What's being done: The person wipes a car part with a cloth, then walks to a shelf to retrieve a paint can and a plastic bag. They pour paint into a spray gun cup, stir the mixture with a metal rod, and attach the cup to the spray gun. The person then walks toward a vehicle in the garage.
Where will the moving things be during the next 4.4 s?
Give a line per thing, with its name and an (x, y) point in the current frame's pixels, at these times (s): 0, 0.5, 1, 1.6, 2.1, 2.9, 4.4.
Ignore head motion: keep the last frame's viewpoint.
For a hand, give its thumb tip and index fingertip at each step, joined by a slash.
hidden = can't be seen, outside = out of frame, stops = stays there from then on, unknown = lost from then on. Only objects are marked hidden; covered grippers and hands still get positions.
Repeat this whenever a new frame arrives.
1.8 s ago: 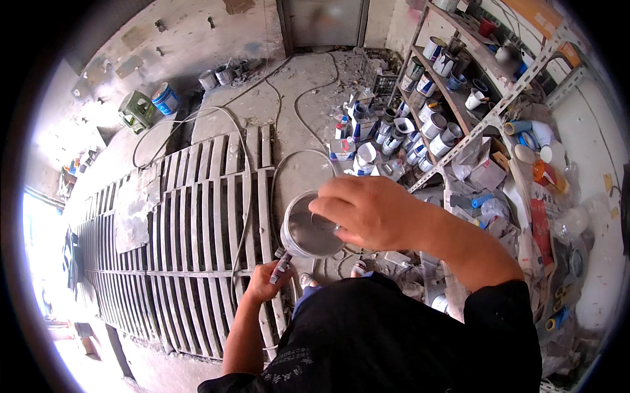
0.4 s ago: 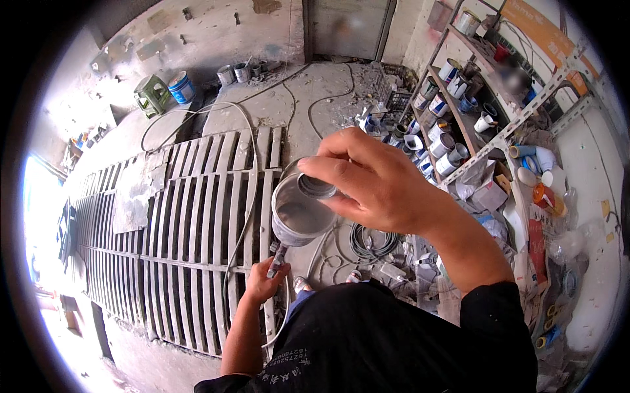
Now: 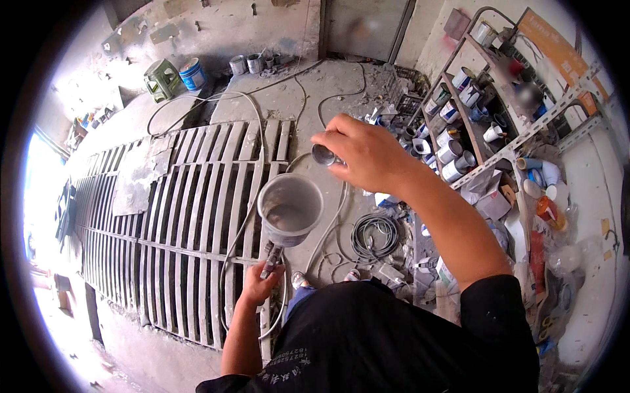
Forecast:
spray gun with gray paint cup: (285, 222) (190, 215) (196, 191) (204, 188) (204, 189) (208, 193) (161, 188)
round metal spray gun air cap: (325, 154) (290, 201) (258, 210) (260, 214) (260, 211) (261, 218) (199, 223)
left hand: (281, 269)/(280, 273) (233, 266)/(237, 273) (226, 262)/(231, 271) (232, 262)/(236, 272) (233, 263)/(238, 272) (237, 264)/(237, 272) (194, 261)/(230, 257)
right hand: (336, 167)/(319, 140) (293, 215)/(282, 188) (264, 225)/(247, 201) (257, 200)/(255, 206) (261, 200)/(255, 204) (256, 209)/(253, 214) (242, 250)/(230, 207)

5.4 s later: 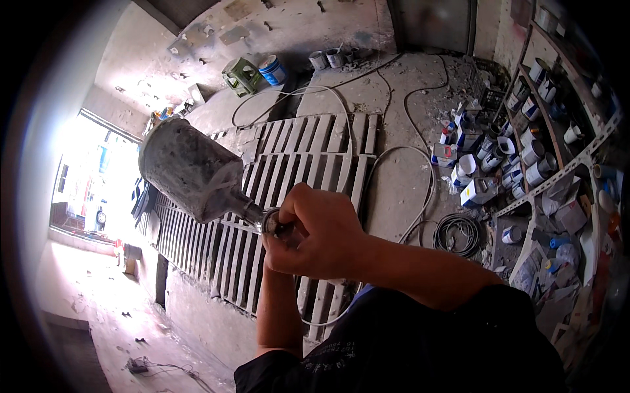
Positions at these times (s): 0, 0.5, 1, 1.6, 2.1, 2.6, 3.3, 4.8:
spray gun with gray paint cup: (215, 191) (212, 197) (228, 186) (232, 189) (227, 186) (228, 184) (226, 174) (240, 190)
round metal spray gun air cap: (277, 223) (281, 217) (266, 224) (259, 249) (247, 248) (252, 237) (243, 226) (292, 194)
left hand: (266, 234)/(296, 221) (270, 236)/(298, 223) (268, 236)/(296, 221) (264, 232)/(289, 214) (266, 233)/(288, 214) (266, 233)/(288, 215) (255, 220)/(277, 201) (303, 230)/(308, 228)
right hand: (267, 238)/(287, 217) (273, 225)/(294, 210) (278, 255)/(272, 200) (258, 275)/(247, 226) (244, 262)/(247, 236) (250, 247)/(252, 228) (242, 253)/(249, 221) (285, 196)/(291, 182)

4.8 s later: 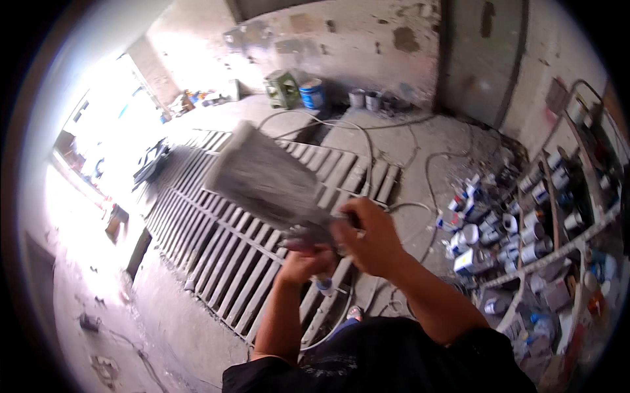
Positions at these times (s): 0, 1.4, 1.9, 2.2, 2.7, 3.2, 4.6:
spray gun with gray paint cup: (283, 201) (280, 333) (246, 378) (226, 390) (208, 377) (249, 289) (376, 117)
left hand: (334, 258)/(336, 258) (296, 339)/(295, 341) (278, 387)/(276, 387) outside (234, 380)/(236, 381) (273, 303)/(269, 307) (386, 129)/(384, 131)
right hand: (339, 223)/(345, 212) (402, 300)/(401, 303) (396, 317)/(397, 319) (391, 340)/(394, 339) (397, 340)/(398, 340) (441, 310)/(441, 317) (479, 125)/(480, 131)

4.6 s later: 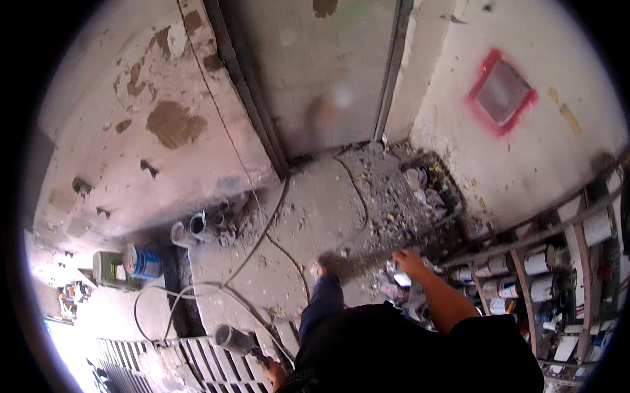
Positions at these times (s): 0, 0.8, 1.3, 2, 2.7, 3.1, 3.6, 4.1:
spray gun with gray paint cup: (242, 345) (223, 255) (248, 229) (271, 194) (306, 140) (303, 122) (267, 118) (231, 117)
gray metal door: (320, 64) (320, 64) (312, 26) (340, 19) (322, 22) (314, 7) hidden hidden
left hand: (269, 354)/(269, 355) (251, 260)/(249, 263) (272, 225)/(272, 228) (282, 172)/(283, 177) (288, 137)/(291, 140) (281, 127)/(285, 129) (275, 110)/(280, 112) (242, 107)/(246, 109)
right hand: (396, 253)/(399, 258) (294, 62)/(296, 63) (285, 40)/(287, 43) (309, 23)/(312, 26) (297, 48)/(297, 46) (292, 52)/(296, 53) (250, 67)/(249, 69) (237, 69)/(234, 72)

